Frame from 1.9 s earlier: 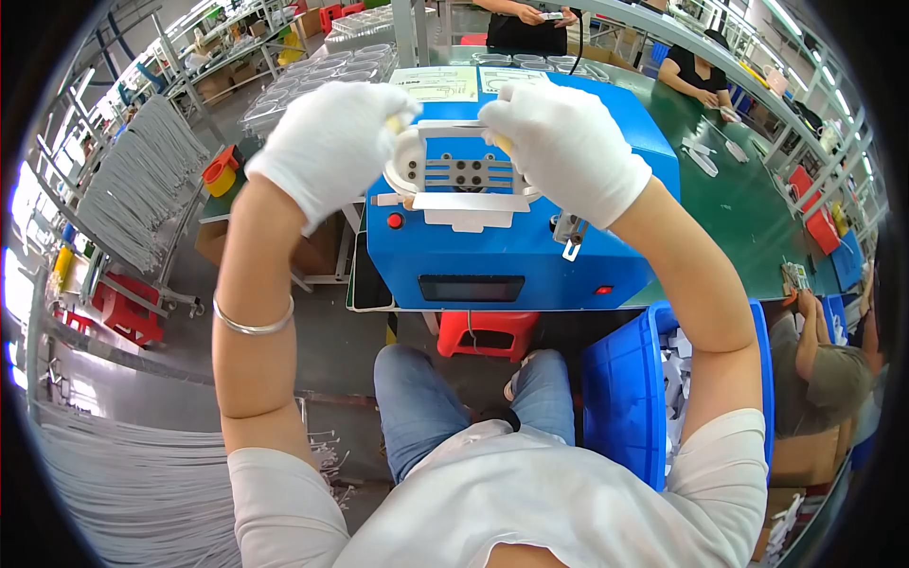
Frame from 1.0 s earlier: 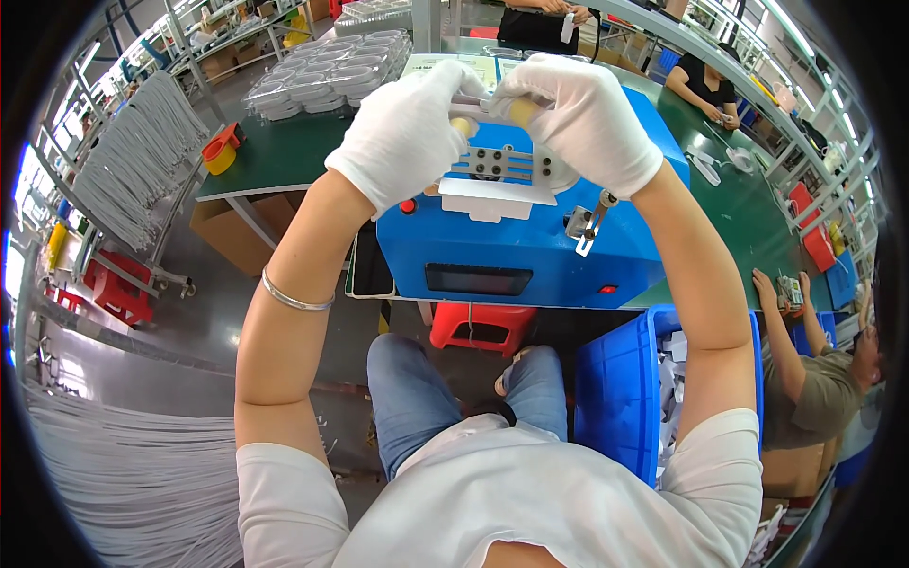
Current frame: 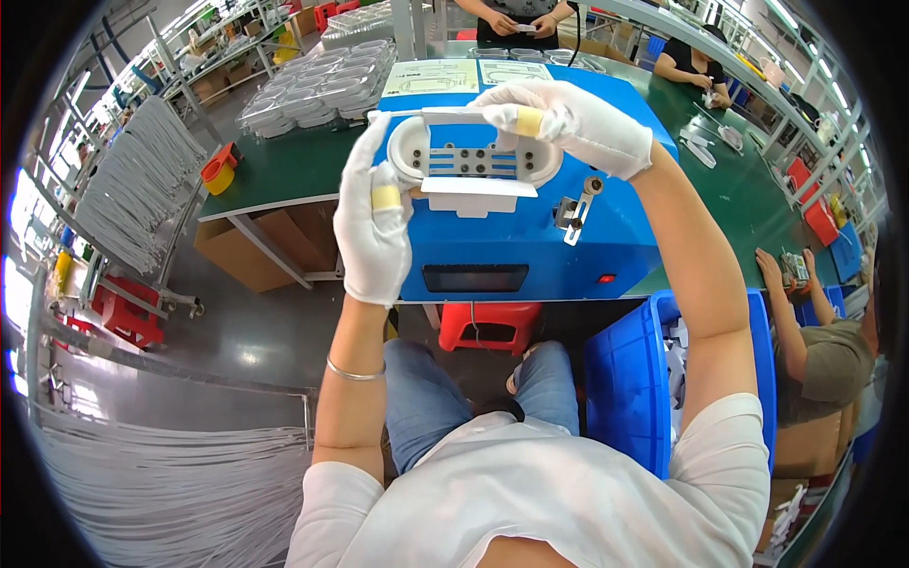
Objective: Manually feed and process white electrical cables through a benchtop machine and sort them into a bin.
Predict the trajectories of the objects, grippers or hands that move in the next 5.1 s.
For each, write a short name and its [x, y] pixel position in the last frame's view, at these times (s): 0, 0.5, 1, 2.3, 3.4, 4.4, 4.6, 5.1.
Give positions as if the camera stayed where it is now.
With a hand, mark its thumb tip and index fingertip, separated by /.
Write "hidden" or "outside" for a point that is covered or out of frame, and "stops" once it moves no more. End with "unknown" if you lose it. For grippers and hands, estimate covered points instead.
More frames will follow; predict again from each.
coiled white cable in paper sleeve: [476, 153] [316, 102] [550, 39] hidden hidden hidden hidden hidden
white paper sleeve: hidden hidden hidden [435, 125] [472, 104] stops
white cable: hidden hidden hidden hidden hidden [465, 181] [442, 296] [627, 261]
left hand: [392, 166]/[386, 125] [301, 352]/[268, 144] [203, 417]/[182, 333] [357, 95]/[359, 70] [381, 140]/[343, 128] [641, 358]/[655, 352] [581, 372]/[609, 308] [217, 325]/[247, 339]
right hand: [492, 120]/[476, 108] [369, 12]/[338, 11] [579, 91]/[571, 79] [525, 99]/[521, 75] [790, 432]/[810, 393] [528, 310]/[526, 224] [566, 314]/[532, 292] [688, 267]/[677, 250]

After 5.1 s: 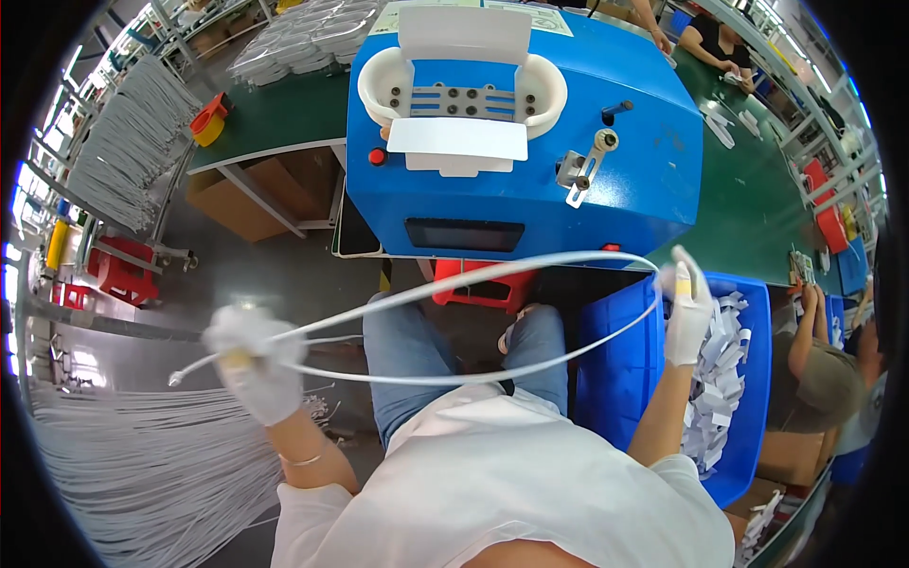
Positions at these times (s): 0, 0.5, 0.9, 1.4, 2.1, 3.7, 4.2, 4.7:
white cable: [625, 260] [609, 258] [637, 254] [691, 275] [662, 159] [542, 145] [530, 105] [465, 105]
left hand: [216, 328]/[245, 341] [416, 161]/[421, 174] [411, 118]/[413, 122] [382, 139]/[369, 123] [368, 326]/[382, 302] [513, 319]/[546, 283] [498, 9]/[528, 18] [384, 55]/[399, 50]
right hand: [687, 265]/[675, 249] [640, 282]/[639, 289] [666, 234]/[667, 236] [691, 142]/[686, 144] [719, 192]/[714, 199] [659, 164]/[652, 164] [538, 10]/outside [542, 74]/[522, 54]

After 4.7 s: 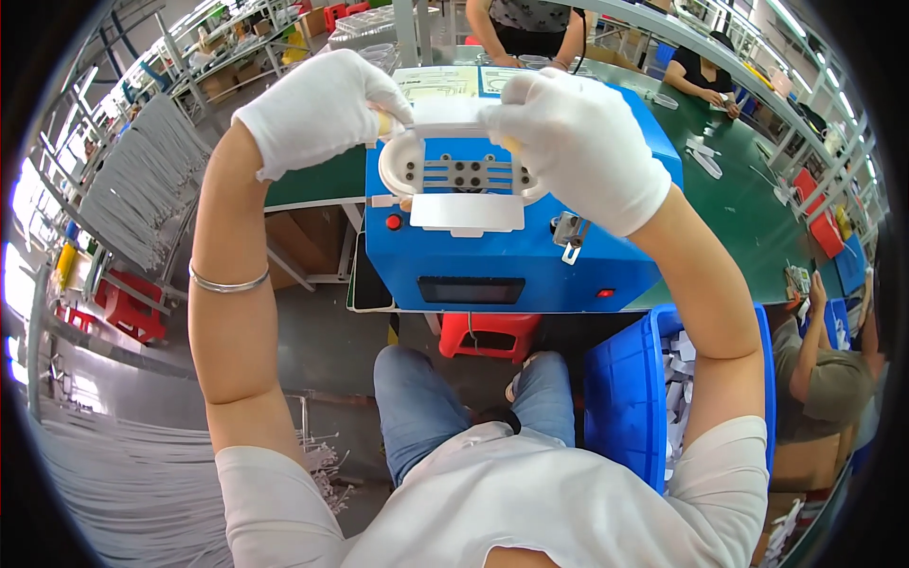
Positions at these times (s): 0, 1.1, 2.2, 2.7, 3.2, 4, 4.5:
white paper sleeve: [462, 170] [471, 176] [470, 176] [606, 104] [701, 257] stops
white cable: [462, 163] [465, 169] [464, 162] [632, 140] [702, 271] stops
white paper sleeve: hidden hidden hidden hidden hidden [693, 340] [520, 191]
left hand: [383, 126]/[398, 120] [439, 135]/[443, 113] [368, 208]/[376, 184] [472, 353]/[427, 181] [425, 327]/[408, 284] [543, 336]/[541, 306] [445, 220]/[440, 189]
right hand: [523, 137]/[503, 120] [487, 116]/[475, 107] [482, 148]/[469, 125] [649, 94]/[644, 104] [704, 333]/[705, 330] [725, 319]/[727, 317] [590, 221]/[583, 228]

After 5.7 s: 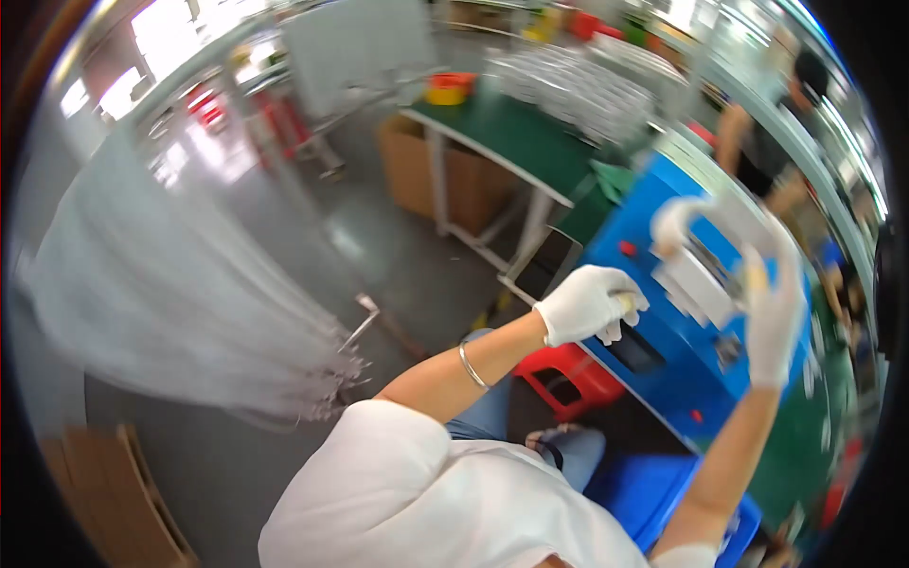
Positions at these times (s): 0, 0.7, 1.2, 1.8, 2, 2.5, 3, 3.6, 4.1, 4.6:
white cable: hidden hidden [393, 290] [596, 411] [648, 415] [719, 392] [733, 404] [745, 471] [790, 427] [777, 366]
left hand: [633, 304]/[638, 307] [175, 195]/[165, 198] [580, 425]/[583, 415] [337, 258]/[353, 278] [594, 370]/[583, 371] [641, 224]/[636, 230] [654, 222]/[647, 221] [663, 310]/[680, 262] [572, 390]/[583, 378] [593, 469]/[623, 463]
right hand: [761, 252]/[771, 222] [755, 375]/[767, 332] [489, 390]/[471, 315] [698, 458]/[682, 446] [706, 433]/[714, 412] [718, 410]/[709, 416] [751, 409]/[744, 410] [797, 359]/[790, 363] [810, 392]/[801, 398] [788, 398]/[778, 410]

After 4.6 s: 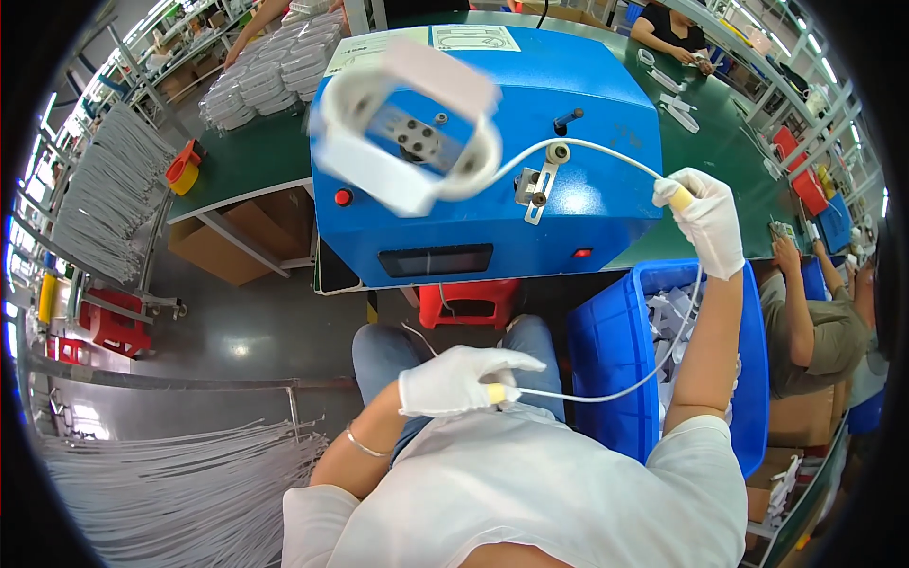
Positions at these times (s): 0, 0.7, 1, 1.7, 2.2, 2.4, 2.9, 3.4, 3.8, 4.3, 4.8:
white cable: [618, 156] [500, 170] [484, 172] [486, 112] [406, 122] [408, 124] [417, 129] [418, 129] [422, 127] [417, 128] [413, 125]
left hand: [508, 397]/[537, 364] [545, 372]/[566, 320] [415, 297]/[438, 253] [418, 40]/[459, 33] [313, 102]/[327, 95] [356, 99]/[359, 84] [368, 86]/[375, 51] [384, 98]/[384, 75] [379, 94]/[378, 83] [323, 165]/[336, 126] [410, 190]/[431, 186]
right hand: [661, 175]/[661, 192] [610, 165]/[606, 187] [612, 163]/[617, 171] [494, 11]/outside [464, 88]/[442, 76] [460, 100]/[448, 83] [418, 76]/[416, 71] [432, 78]/[416, 70] [402, 80]/[422, 79] [441, 72]/[430, 68] [433, 94]/[430, 91]

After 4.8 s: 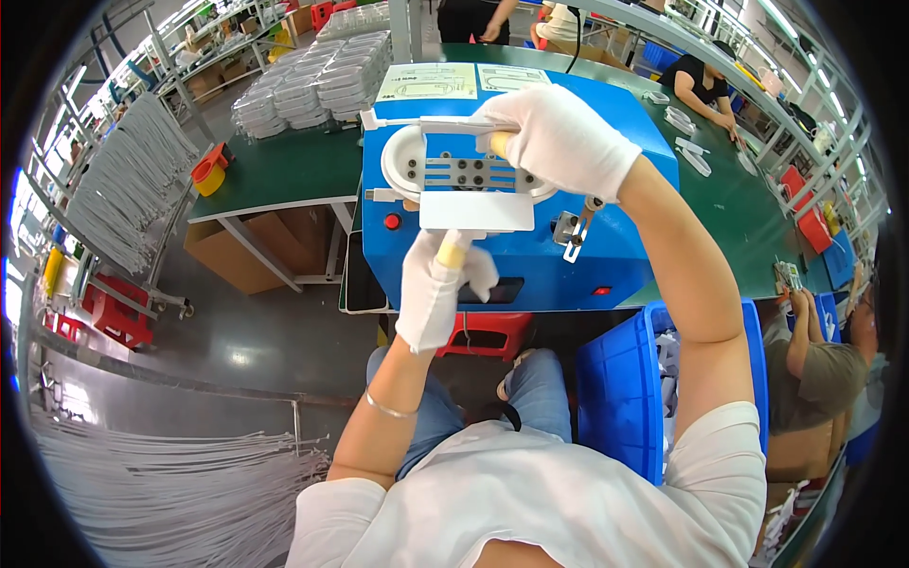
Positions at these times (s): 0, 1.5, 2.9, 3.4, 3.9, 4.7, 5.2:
left hand: [465, 223]/[478, 221] [379, 368]/[364, 324] unknown
right hand: [489, 136]/[485, 133] [651, 357]/[646, 360] [645, 311]/[648, 316] [648, 314]/[652, 322] [657, 311]/[661, 309] [640, 306]/[651, 314] [638, 304]/[647, 313]

